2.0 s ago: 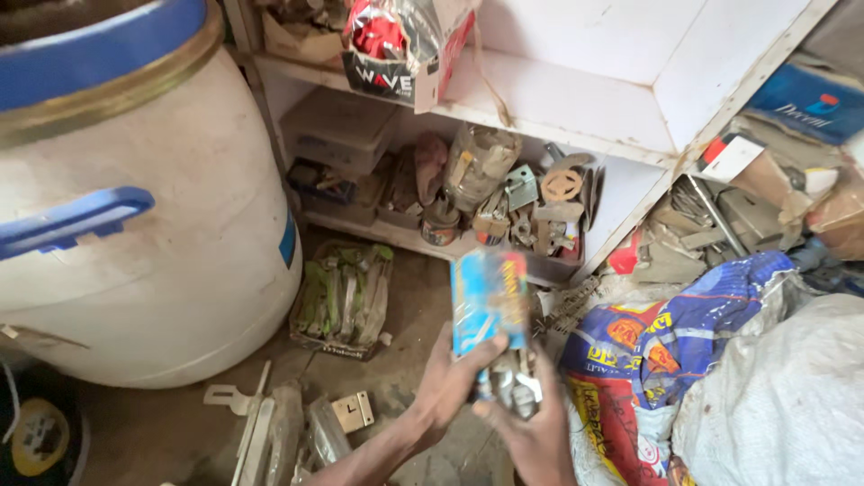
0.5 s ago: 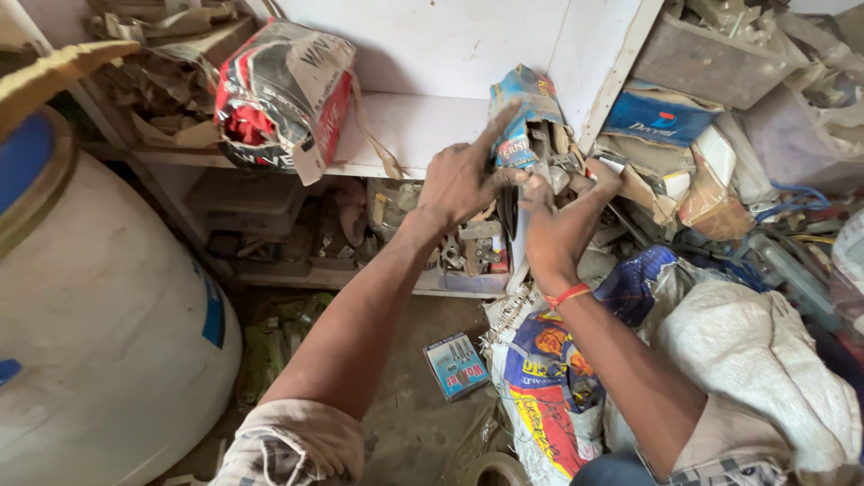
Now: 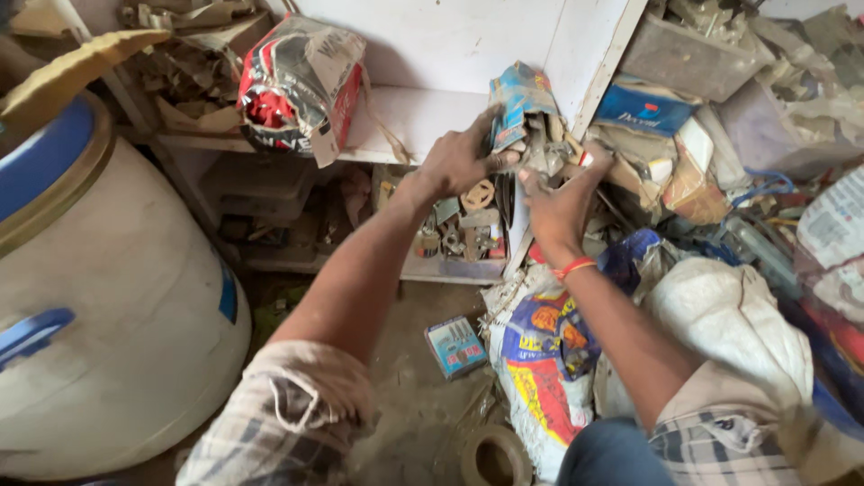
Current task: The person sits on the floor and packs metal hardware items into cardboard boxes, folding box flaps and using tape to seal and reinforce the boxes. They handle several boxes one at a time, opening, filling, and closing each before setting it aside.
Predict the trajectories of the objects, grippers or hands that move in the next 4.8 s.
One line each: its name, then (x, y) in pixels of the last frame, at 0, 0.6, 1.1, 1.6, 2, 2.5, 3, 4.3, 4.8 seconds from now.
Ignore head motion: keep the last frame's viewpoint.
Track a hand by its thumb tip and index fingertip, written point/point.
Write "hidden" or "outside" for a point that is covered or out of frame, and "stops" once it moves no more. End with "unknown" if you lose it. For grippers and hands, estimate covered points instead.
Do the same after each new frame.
orange Next cardboard box: hidden outside outside outside outside outside outside outside (416, 405)
plastic-wrapped metal handle: (306, 475) (306, 475) outside (337, 422) (314, 424) (277, 428) stops
left hand: (511, 162)/(495, 102) (330, 419)/(356, 384) (342, 480)/(377, 455) (368, 415)/(378, 394) (344, 433)/(375, 391) (328, 477)/(383, 422) (353, 475)/(377, 449) (303, 435)/(322, 423) (394, 345)/(403, 342)
right hand: (528, 176)/(586, 144) (437, 284)/(435, 272) (409, 324)/(405, 310) (441, 330)/(438, 320) (442, 332)/(439, 321) (453, 316)/(446, 305) (455, 332)/(442, 323) (471, 349)/(462, 325) (468, 378)/(462, 360)

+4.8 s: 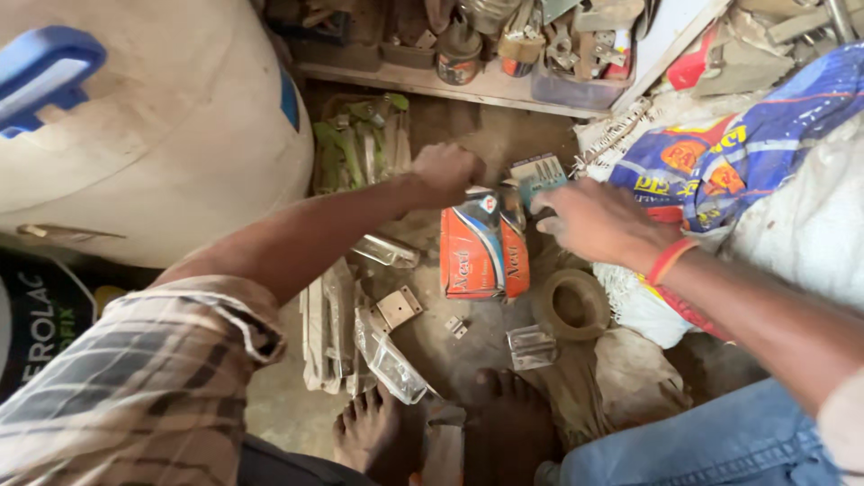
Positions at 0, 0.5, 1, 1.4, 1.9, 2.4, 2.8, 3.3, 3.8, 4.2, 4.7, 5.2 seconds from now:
orange Next cardboard box: (483, 247) (453, 239) (467, 243) (471, 235) (458, 233) (474, 238) (474, 237) (464, 235) stops
small clear packet of hinges: (531, 347) (531, 347) (531, 347) (531, 347) (531, 347) (531, 347) (529, 350) (494, 263) (482, 231) stops
tiny metal hinge: (456, 327) (456, 327) (456, 327) (456, 327) (456, 327) (456, 327) (456, 327) (456, 327) (468, 349) hidden hidden hidden
square metal plate with holes: (397, 308) (397, 308) (397, 308) (397, 308) (397, 308) (397, 308) (397, 308) (397, 308) (397, 308) (397, 308) (397, 308) (384, 327)
left hand: (460, 185)/(469, 184) (432, 198)/(440, 190) (369, 276)/(436, 274) (364, 292)/(439, 270) (403, 261)/(416, 259) (401, 257)/(409, 250) (420, 229)/(424, 227) (407, 223)/(417, 221) (404, 230)/(416, 224) (422, 229)/(441, 224) (418, 224)/(433, 210) (408, 230)/(425, 215)
right hand: (547, 227)/(541, 207) (492, 313)/(431, 263) (544, 278)/(513, 261) (539, 271)/(514, 245) (524, 304)/(494, 284) (549, 290)/(511, 260) (540, 342)/(520, 323) (502, 260)/(500, 239) (484, 358)/(468, 342) (489, 366)/(471, 357) (499, 310)/(474, 297) (452, 337)/(461, 334)

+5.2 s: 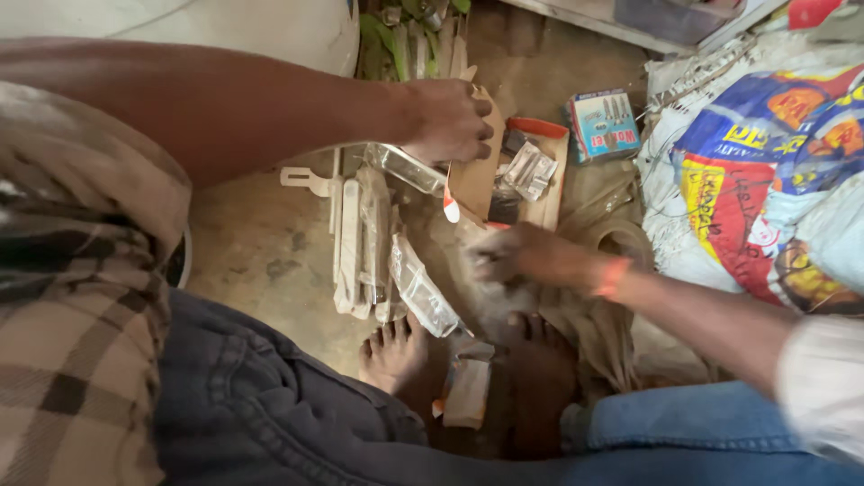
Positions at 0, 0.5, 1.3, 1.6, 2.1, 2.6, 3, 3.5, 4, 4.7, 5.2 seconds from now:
orange Next cardboard box: (514, 173) (511, 175) (535, 176) (535, 176) (535, 176) (535, 176) (535, 176) (528, 176) (515, 175) stops
metal handle in clear plastic sleeve: (424, 289) (424, 289) (424, 289) (434, 282) (443, 249) (610, 198) (661, 167) (705, 80) (523, 167) (518, 185) (510, 185)
square metal plate with holes: (483, 257) (523, 205) hidden hidden hidden hidden hidden hidden hidden hidden hidden
small torn white and orange carton: (466, 386) (466, 386) (480, 380) (481, 342) (488, 399) stops
left hand: (445, 160)/(465, 146) (436, 160)/(461, 150) (465, 188)/(489, 99) (435, 270)/(439, 253) (431, 253)/(434, 246) (553, 227)/(559, 222) (488, 177)/(528, 163) (549, 195)/(578, 190) (461, 188)/(476, 183) (449, 193)/(489, 192) (452, 191)/(478, 190)
right hand: (481, 279)/(487, 277) (548, 212)/(496, 178) (493, 344)/(493, 337) (499, 312)/(509, 308) (462, 321)/(480, 315) (608, 204)/(606, 197) (663, 141)/(653, 144) (713, 66)/(699, 58) (521, 183)/(543, 157) (524, 196)/(523, 183) (515, 209)/(521, 198)

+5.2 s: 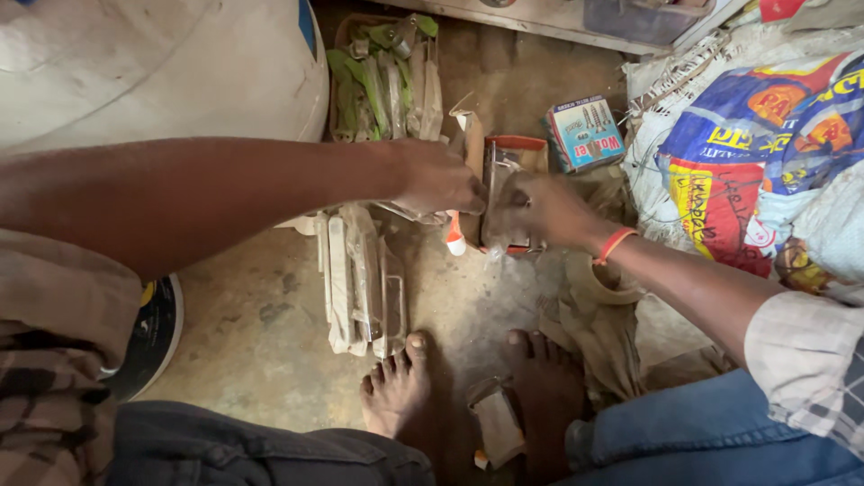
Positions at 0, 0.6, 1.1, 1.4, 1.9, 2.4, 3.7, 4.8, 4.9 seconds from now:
plastic-wrapped metal handle: (409, 211) (409, 211) (409, 211) (409, 211) (409, 211) (409, 211) (409, 211) (428, 172) (476, 124)
square metal plate with holes: hidden hidden hidden hidden hidden (523, 206) hidden (518, 226) (518, 226)
left hand: (441, 211)/(467, 207) (451, 197)/(469, 201) (448, 209)/(479, 205) (442, 208)/(472, 201) (449, 202)/(470, 196) (444, 209)/(460, 195) (448, 214)/(475, 204) (414, 179)/(416, 174) (442, 141)/(438, 138)
right hand: (506, 222)/(511, 209) (509, 213)/(504, 200) (531, 223)/(536, 216) (523, 226)/(526, 206) (534, 225)/(544, 211) (533, 206)/(544, 209) (492, 215)/(495, 192) (561, 94)/(558, 86) (532, 97)/(528, 108)

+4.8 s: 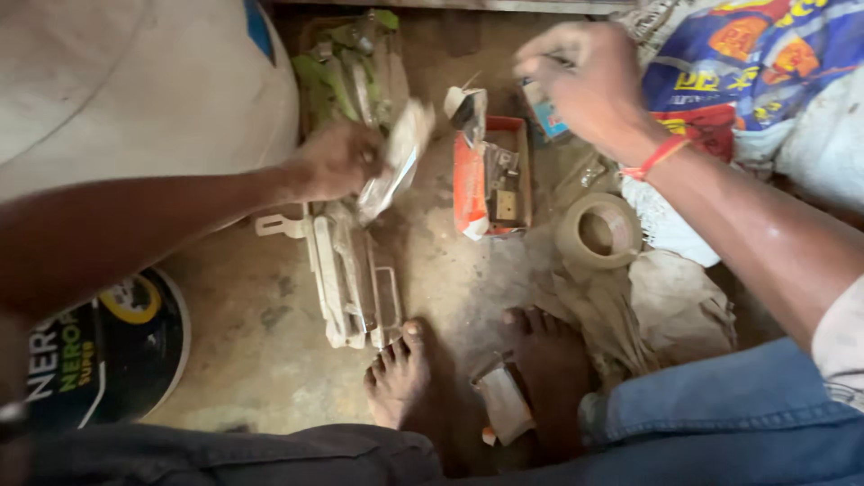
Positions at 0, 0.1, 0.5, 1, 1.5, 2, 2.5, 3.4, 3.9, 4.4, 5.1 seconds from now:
plastic-wrapped metal handle: (396, 159) (426, 104) (550, 125) (503, 174) (506, 172) (509, 168) (509, 168) (509, 168) (509, 168) hidden hidden
metal handle in dusty wrapper: (383, 289) (383, 289) (383, 289) (383, 289) (383, 289) (383, 289) (383, 289) (383, 289) (383, 291) (499, 196) (501, 171)
left hand: (395, 172)/(398, 167) (415, 129)/(411, 128) (478, 168)/(503, 147) (450, 168)/(443, 168) (471, 168)/(462, 169) (470, 168)/(456, 170) (484, 167)/(495, 133) (495, 109)/(491, 136) (377, 269)/(385, 267) (444, 143)/(453, 108) (433, 149)/(443, 145)
right hand: (525, 65)/(523, 58) (494, 72)/(495, 84) (535, 99)/(545, 111) (487, 174)/(514, 151) (503, 168)/(512, 165) (526, 176)/(530, 169) (510, 178)/(527, 168) (499, 171)/(507, 165) (509, 177)/(525, 174) (515, 111)/(516, 112) (483, 146)/(502, 144)

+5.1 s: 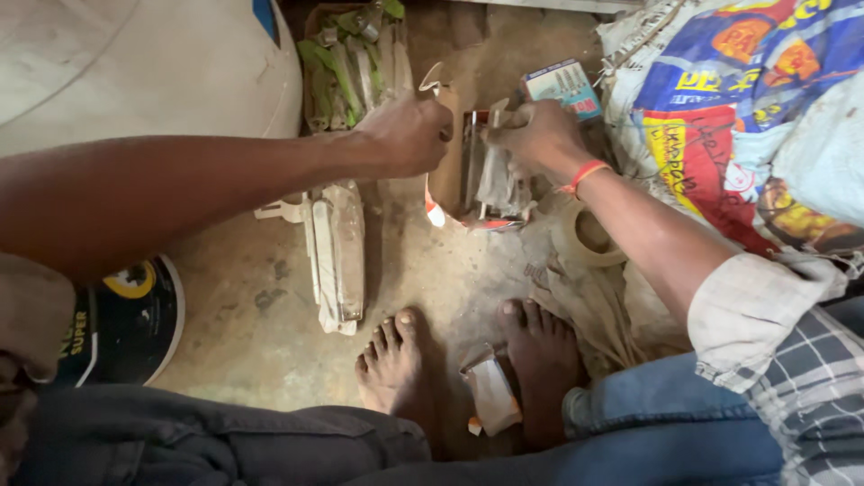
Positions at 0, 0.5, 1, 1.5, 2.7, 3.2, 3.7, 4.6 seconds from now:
metal handle in crumpled wrapper: (347, 254) (347, 254) (340, 275) (395, 136) (487, 160) hidden hidden (485, 173)
left hand: (434, 141)/(444, 137) (495, 146)/(490, 109) (349, 254)/(359, 252) (394, 139)/(405, 158) (449, 155)/(401, 100) (506, 165)/(498, 118) (517, 175)/(494, 107) (476, 187)/(472, 118)
right hand: (485, 140)/(504, 140) (510, 138)/(500, 125) (535, 95)/(538, 91) (495, 46)/(492, 48) (483, 159)/(497, 127) (473, 138)/(489, 131) (521, 144)/(519, 143) (487, 182)/(484, 187)

